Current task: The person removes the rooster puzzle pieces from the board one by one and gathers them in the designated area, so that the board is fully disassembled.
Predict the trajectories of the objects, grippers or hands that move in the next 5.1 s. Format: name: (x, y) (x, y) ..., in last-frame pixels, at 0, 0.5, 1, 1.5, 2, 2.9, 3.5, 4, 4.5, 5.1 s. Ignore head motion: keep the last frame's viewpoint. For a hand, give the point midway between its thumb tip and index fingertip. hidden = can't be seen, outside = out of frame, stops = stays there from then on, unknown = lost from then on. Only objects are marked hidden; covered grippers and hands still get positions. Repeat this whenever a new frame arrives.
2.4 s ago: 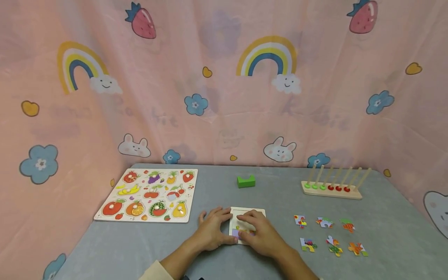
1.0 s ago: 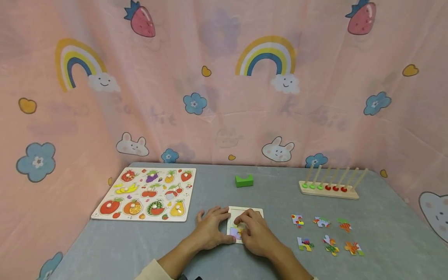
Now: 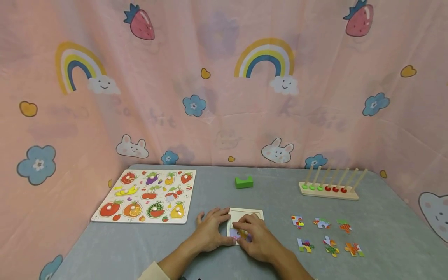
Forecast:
purple and yellow corner puzzle piece: (235, 233) (241, 229) (256, 226) (287, 239) (305, 252) (312, 270) (311, 273) (311, 273) (311, 273) hidden
right hand: (241, 231) (247, 224) (264, 223) (294, 235) (314, 248) (323, 266) (322, 264) (304, 245) (275, 226) (255, 223)

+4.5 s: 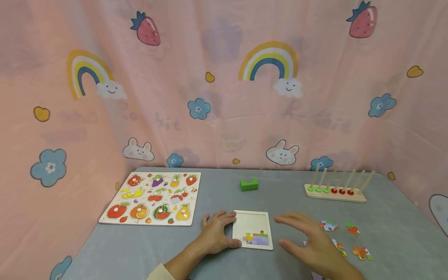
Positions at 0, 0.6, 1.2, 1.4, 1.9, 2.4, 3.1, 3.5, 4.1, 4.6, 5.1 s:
yellow and purple edge puzzle piece: (249, 238) (249, 238) (249, 238) (249, 238) (250, 237) (251, 237) (251, 237) (251, 236) (272, 233) (307, 245) (339, 262)
right hand: (281, 228) (261, 225) (260, 232) (260, 234) (260, 238) (264, 236) (259, 237) (259, 236) (279, 232) (314, 242) (345, 255)

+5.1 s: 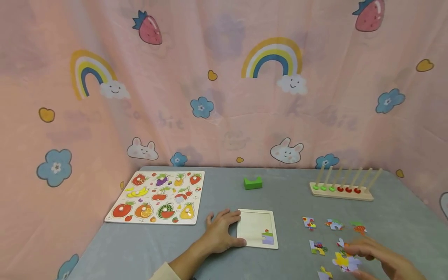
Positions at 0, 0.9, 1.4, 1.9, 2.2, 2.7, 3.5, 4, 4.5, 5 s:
yellow and purple edge puzzle piece: (346, 262) (357, 277) stops
right hand: (351, 255) (366, 272) (365, 270) (360, 250) (342, 236) (310, 218) (275, 215) (270, 226) (269, 233) (270, 233)

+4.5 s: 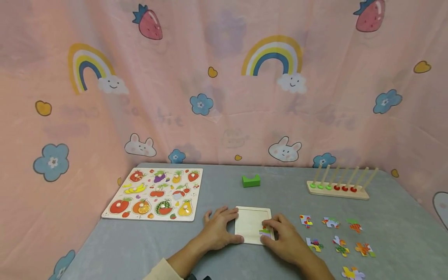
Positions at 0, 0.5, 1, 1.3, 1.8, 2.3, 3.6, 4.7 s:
purple and green corner puzzle piece: (265, 233) (265, 232) (265, 235) (266, 234) (267, 234) (267, 234) (271, 233) (288, 235)
right hand: (267, 230) (267, 230) (267, 233) (267, 231) (268, 233) (268, 234) (270, 230) (289, 229)

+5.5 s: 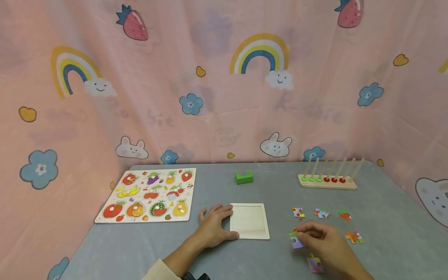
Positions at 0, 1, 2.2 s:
purple and green corner puzzle piece: (298, 240) (365, 254) (369, 259)
right hand: (302, 231) (363, 241) (373, 247)

